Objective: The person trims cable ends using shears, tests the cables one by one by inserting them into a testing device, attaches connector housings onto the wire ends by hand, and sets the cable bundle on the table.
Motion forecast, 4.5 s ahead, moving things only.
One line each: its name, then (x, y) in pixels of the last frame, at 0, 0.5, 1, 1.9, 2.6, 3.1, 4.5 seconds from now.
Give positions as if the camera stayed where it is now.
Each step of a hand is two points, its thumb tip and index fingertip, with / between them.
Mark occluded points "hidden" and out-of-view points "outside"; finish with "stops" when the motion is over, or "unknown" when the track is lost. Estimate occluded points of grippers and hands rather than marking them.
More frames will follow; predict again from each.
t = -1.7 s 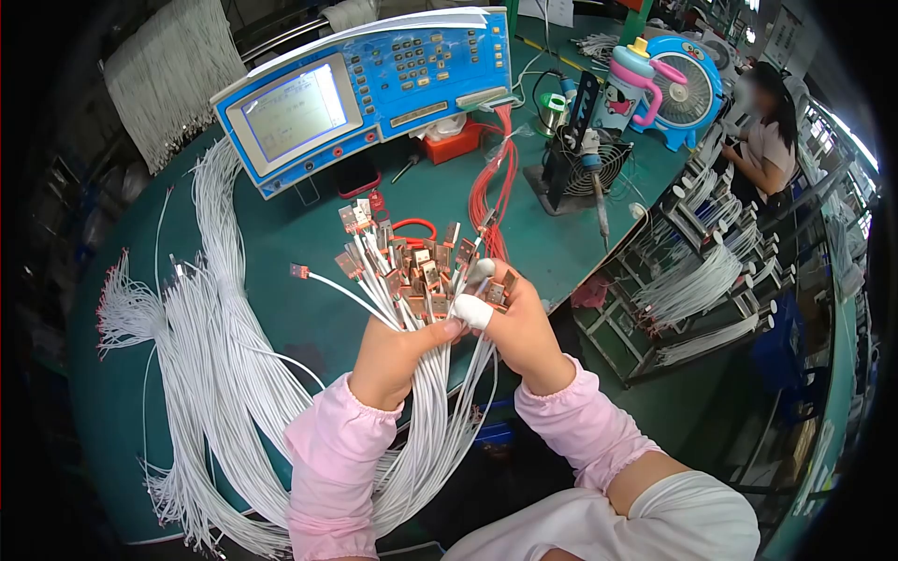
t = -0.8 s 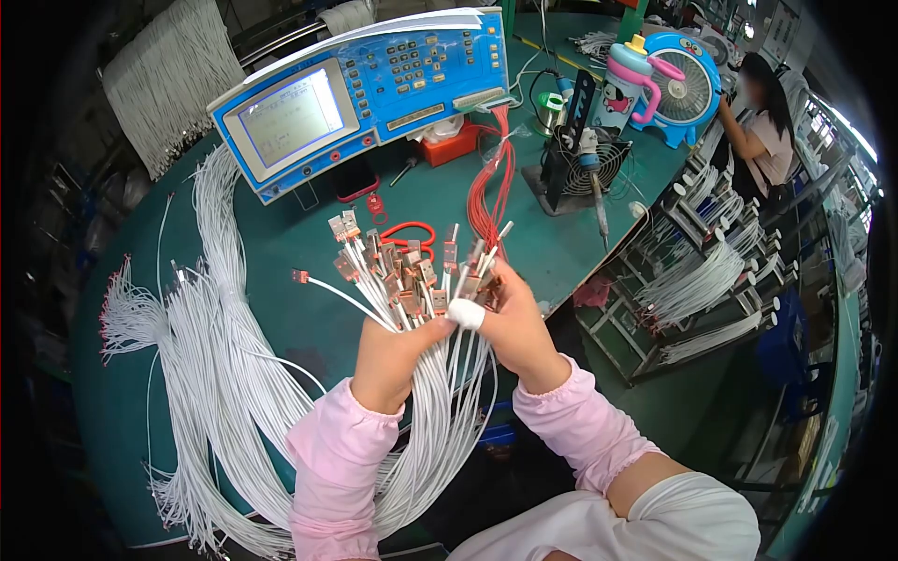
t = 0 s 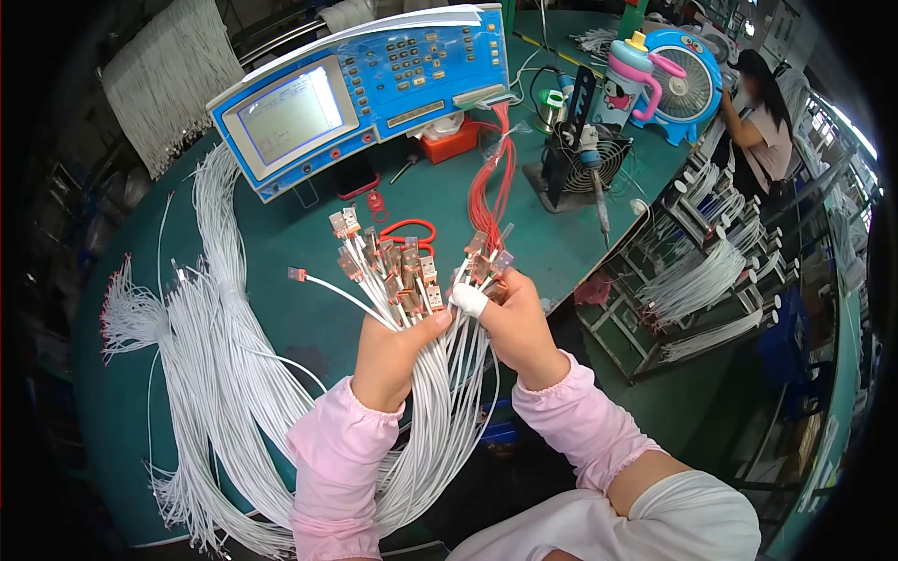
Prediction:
bundle of white USB cables: (439, 428) (437, 428) (438, 429) (439, 430) (438, 429) (435, 431) (421, 439)
left hand: (449, 318)/(438, 286) (452, 323)/(440, 283) (448, 321)/(436, 281) (450, 320)/(439, 289) (444, 323)/(438, 286) (431, 314)/(418, 294) (408, 305)/(403, 282)
right hand: (461, 293)/(459, 272) (455, 291)/(454, 275) (446, 305)/(450, 282) (464, 286)/(462, 277) (451, 303)/(459, 261) (459, 296)/(468, 264) (447, 344)/(439, 308)

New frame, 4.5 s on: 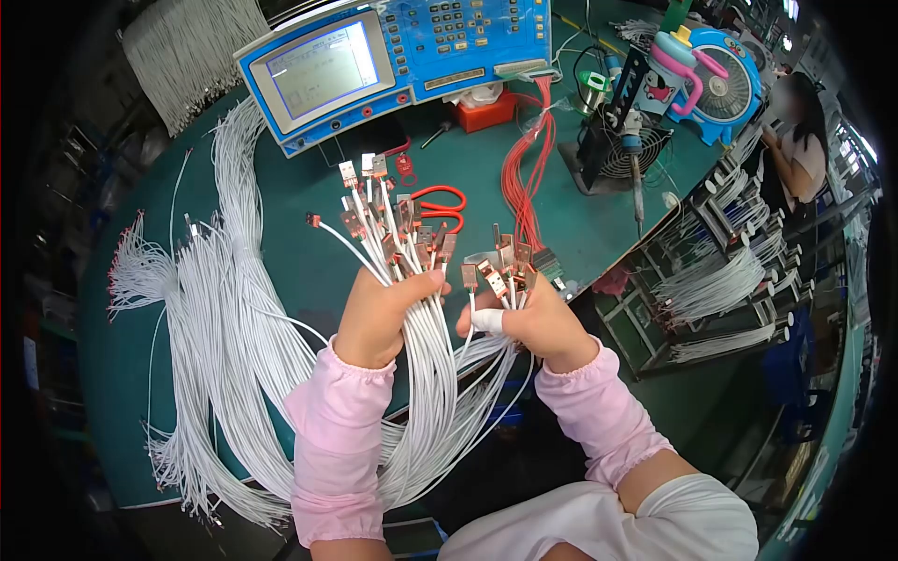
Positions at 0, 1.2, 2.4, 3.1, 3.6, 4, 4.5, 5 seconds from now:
left hand: (438, 273)/(434, 249) (470, 288)/(462, 247) (450, 278)/(441, 243) (463, 298)/(458, 261) (453, 278)/(448, 253) (462, 283)/(455, 254) (465, 283)/(467, 263) (471, 285)/(458, 265)
right hand: (476, 318)/(469, 279) (466, 267)/(475, 227) (471, 269)/(487, 227) (476, 273)/(489, 233) (496, 294)/(499, 251) (643, 368)/(595, 319) (480, 278)/(480, 279) (484, 277)/(487, 244)

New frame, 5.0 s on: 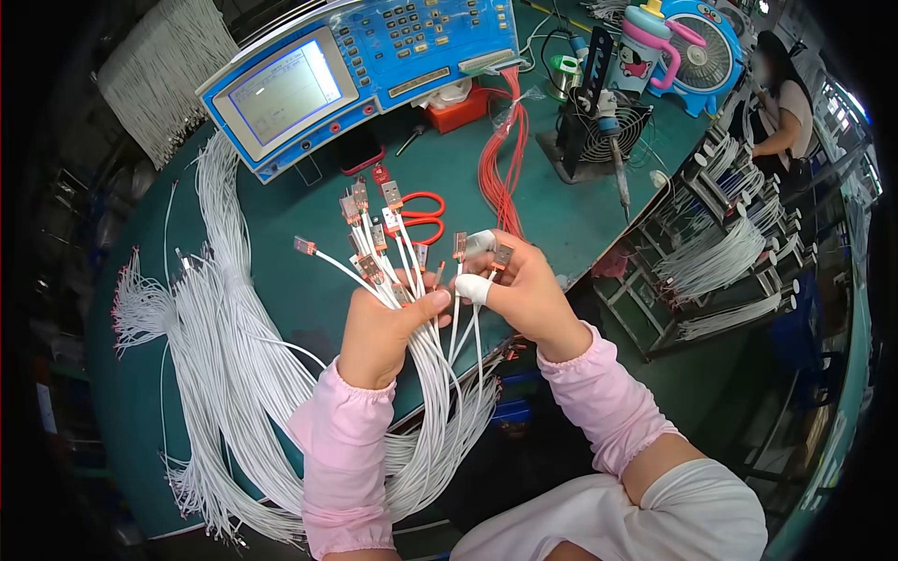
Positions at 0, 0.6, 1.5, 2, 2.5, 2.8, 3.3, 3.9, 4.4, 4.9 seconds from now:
left hand: (446, 296)/(433, 277) (441, 298)/(432, 280) (439, 290)/(426, 260) (440, 282)/(431, 262) (452, 302)/(440, 282) (444, 298)/(420, 264) (453, 297)/(442, 288) (406, 269)/(431, 253) (425, 288)/(437, 252) (417, 283)/(417, 264)
right hand: (459, 287)/(460, 252) (459, 259)/(452, 248) (460, 251)/(452, 254) (464, 242)/(462, 239) (486, 216)/(481, 232) (492, 238)/(487, 241) (451, 268)/(445, 270) (414, 339)/(424, 321) (424, 309)/(421, 284) (438, 301)/(462, 296)

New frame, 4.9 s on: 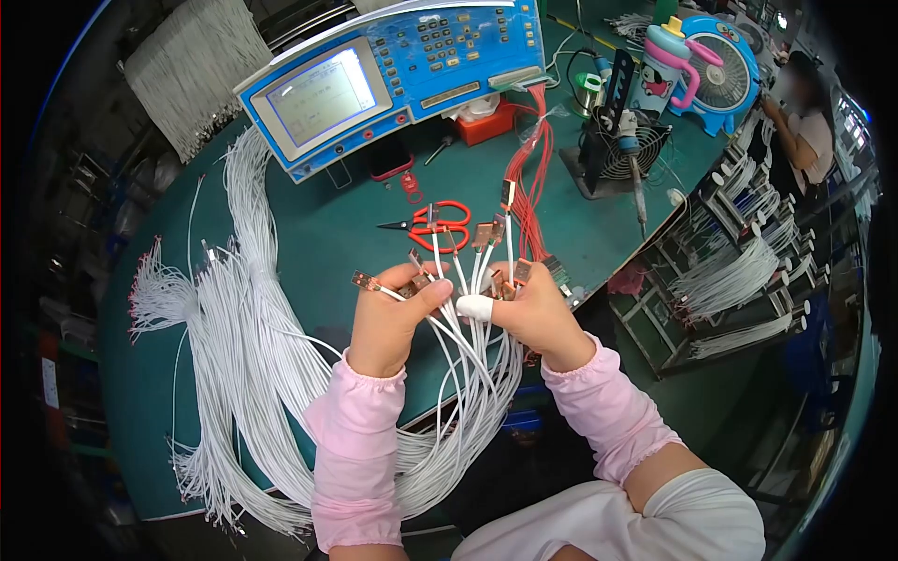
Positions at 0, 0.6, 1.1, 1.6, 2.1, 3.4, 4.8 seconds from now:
bundle of white USB cables: (457, 435) (458, 445) (456, 449) (447, 453) (422, 481) (381, 443) hidden
left hand: (444, 285)/(444, 267) (462, 294)/(461, 271) (469, 298)/(468, 271) (475, 314)/(486, 291) (401, 376)/(400, 353) (223, 468)/(234, 407) unknown
right hand: (463, 304)/(486, 300) (465, 333)/(473, 305) (470, 342)/(472, 299) (533, 423)/(523, 402) (574, 413)/(561, 388) (510, 487)/(506, 451) outside

